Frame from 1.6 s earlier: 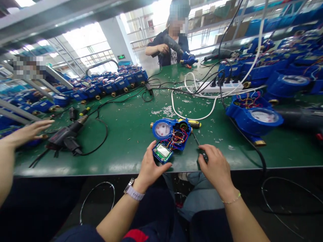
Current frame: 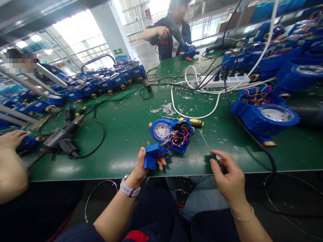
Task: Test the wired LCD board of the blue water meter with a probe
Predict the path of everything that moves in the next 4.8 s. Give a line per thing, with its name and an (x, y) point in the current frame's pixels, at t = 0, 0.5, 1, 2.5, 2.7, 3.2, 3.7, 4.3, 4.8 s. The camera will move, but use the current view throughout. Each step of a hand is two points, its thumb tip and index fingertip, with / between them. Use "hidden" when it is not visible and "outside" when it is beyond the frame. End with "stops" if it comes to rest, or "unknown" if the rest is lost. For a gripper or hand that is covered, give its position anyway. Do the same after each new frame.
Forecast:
wired LCD board in blue holder: (154, 155) (162, 155) stops
left hand: (143, 146)/(165, 155) (161, 164)/(158, 143) (171, 169)/(155, 139) (170, 166)/(158, 142) stops
right hand: (213, 159)/(212, 152) (213, 159)/(212, 152) (209, 158)/(208, 152) (206, 158)/(204, 152) stops

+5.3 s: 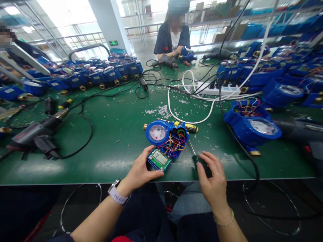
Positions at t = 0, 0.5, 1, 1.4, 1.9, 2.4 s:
wired LCD board in blue holder: (159, 160) (166, 141) (159, 146) (166, 158) (171, 160) (171, 160)
blue water meter body: (167, 136) (168, 119) (163, 125) (163, 125) (163, 125) (176, 123)
dark green-handled screwdriver probe: (197, 160) (179, 149) (177, 161) stops
dark gray heat gun: (304, 132) (304, 132) (304, 132) (304, 132) (304, 132) outside
left hand: (162, 171)/(155, 147) (172, 152)/(168, 134) (161, 145)/(163, 137) (162, 148)/(164, 151) (148, 139)/(151, 121) (159, 129)/(168, 109)
right hand: (198, 163)/(198, 156) (180, 151)/(181, 136) (186, 153)/(183, 147) (213, 166)/(211, 154) outside outside

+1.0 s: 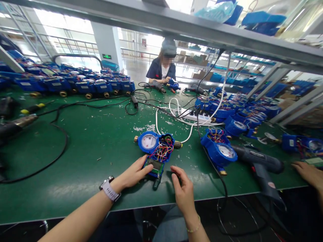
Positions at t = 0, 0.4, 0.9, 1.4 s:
wired LCD board in blue holder: (153, 168) (160, 179) (170, 181) (170, 181)
blue water meter body: (156, 144) (156, 144) (156, 144) (168, 147)
dark gray heat gun: (258, 163) (258, 163) (258, 163) (265, 174)
left hand: (154, 166)/(155, 158) (155, 169)/(155, 172) (145, 161)/(150, 146) (152, 151)/(162, 135)
right hand: (174, 174)/(171, 168) (195, 185)/(194, 174) (299, 201)/(305, 197) (280, 199)/(275, 195)

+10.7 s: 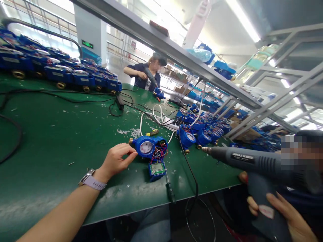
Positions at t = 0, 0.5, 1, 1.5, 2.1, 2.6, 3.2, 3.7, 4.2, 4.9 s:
wired LCD board in blue holder: (157, 170) (157, 170) (157, 170) (157, 170) (160, 170) (160, 171) (153, 182) (149, 182) (146, 183) (144, 185)
blue water meter body: (150, 147) (150, 147) (150, 147) (150, 147) (150, 147) (150, 147) (149, 154) stops
dark green-handled screwdriver probe: (170, 188) (170, 188) (170, 188) (170, 188) (170, 188) (170, 188) (170, 189) (170, 189) (167, 216) (161, 208)
dark gray heat gun: (260, 169) (231, 176) (215, 161) (213, 160) (213, 160) (213, 160) (213, 160) hidden hidden hidden
left hand: (136, 153)/(135, 156) (140, 154)/(138, 157) (144, 160)/(146, 157) (149, 166)/(150, 164) (153, 168)/(153, 168) (155, 168)/(152, 168) (152, 198)/(161, 173) (150, 195)/(158, 171) (147, 195)/(155, 173) (144, 199)/(155, 180)
right hand: (262, 197)/(254, 181) (226, 181)/(222, 175) (210, 167)/(211, 168) (168, 188)/(170, 174) (154, 179)/(168, 165) (156, 178)/(166, 167) (152, 193)/(161, 171) (172, 190)/(173, 180) (171, 208)/(167, 199) (169, 199)/(160, 195)

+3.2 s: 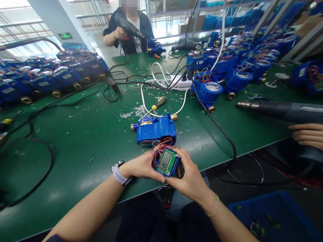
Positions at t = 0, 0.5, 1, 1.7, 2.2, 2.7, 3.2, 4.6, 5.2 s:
wired LCD board in blue holder: (167, 162) (162, 162) (161, 163) (158, 165) (157, 167) (157, 168) (158, 168) (158, 173) (157, 174)
blue water meter body: (156, 130) (156, 130) (156, 131) (156, 131) (155, 133) (155, 133) (155, 133) (155, 139) (155, 138)
dark green-handled screwdriver probe: (193, 161) (193, 162) (192, 194) (184, 186) (181, 184) (183, 192) (181, 189) (184, 197) (181, 189)
left hand: (166, 183)/(173, 150) (163, 179)/(169, 148) (160, 178)/(168, 151) (158, 184)/(169, 158) (159, 186)/(170, 158) (161, 186)/(170, 158) (161, 184)/(169, 158) (159, 186)/(169, 165) (159, 188)/(170, 161)
right hand: (166, 175)/(170, 150) (192, 168)/(192, 155) (193, 193)/(182, 184) (188, 182)/(174, 179) (193, 175)/(174, 175) (191, 183)/(174, 183) (191, 182)/(173, 181) (189, 189)/(175, 188) (189, 184)/(174, 178)

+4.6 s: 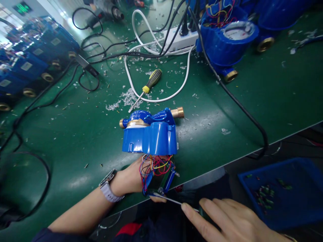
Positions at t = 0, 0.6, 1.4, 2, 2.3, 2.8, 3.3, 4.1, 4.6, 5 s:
wired LCD board in blue holder: (159, 182) (159, 184) (159, 185) (159, 185) (159, 184) (160, 180) (159, 188) (160, 187) (159, 185) (158, 184)
dark green-handled screwdriver probe: (196, 210) (191, 201) (196, 213) (190, 204) (192, 211) (187, 209) (192, 205) (189, 204) hidden hidden
left hand: (162, 204)/(172, 172) (162, 207)/(173, 167) (163, 203)/(171, 175) (166, 204)/(175, 171) (166, 195)/(171, 170) (169, 200)/(174, 167) (169, 209)/(179, 171) (166, 202)/(176, 170) (164, 197)/(173, 174) (166, 201)/(173, 166)
right hand: (205, 217)/(183, 208) (203, 207)/(180, 203) (209, 220)/(184, 210) (203, 206)/(178, 204) (203, 221)/(177, 207) (200, 221)/(176, 207) (204, 211)/(181, 209) (212, 208)/(182, 208) unknown

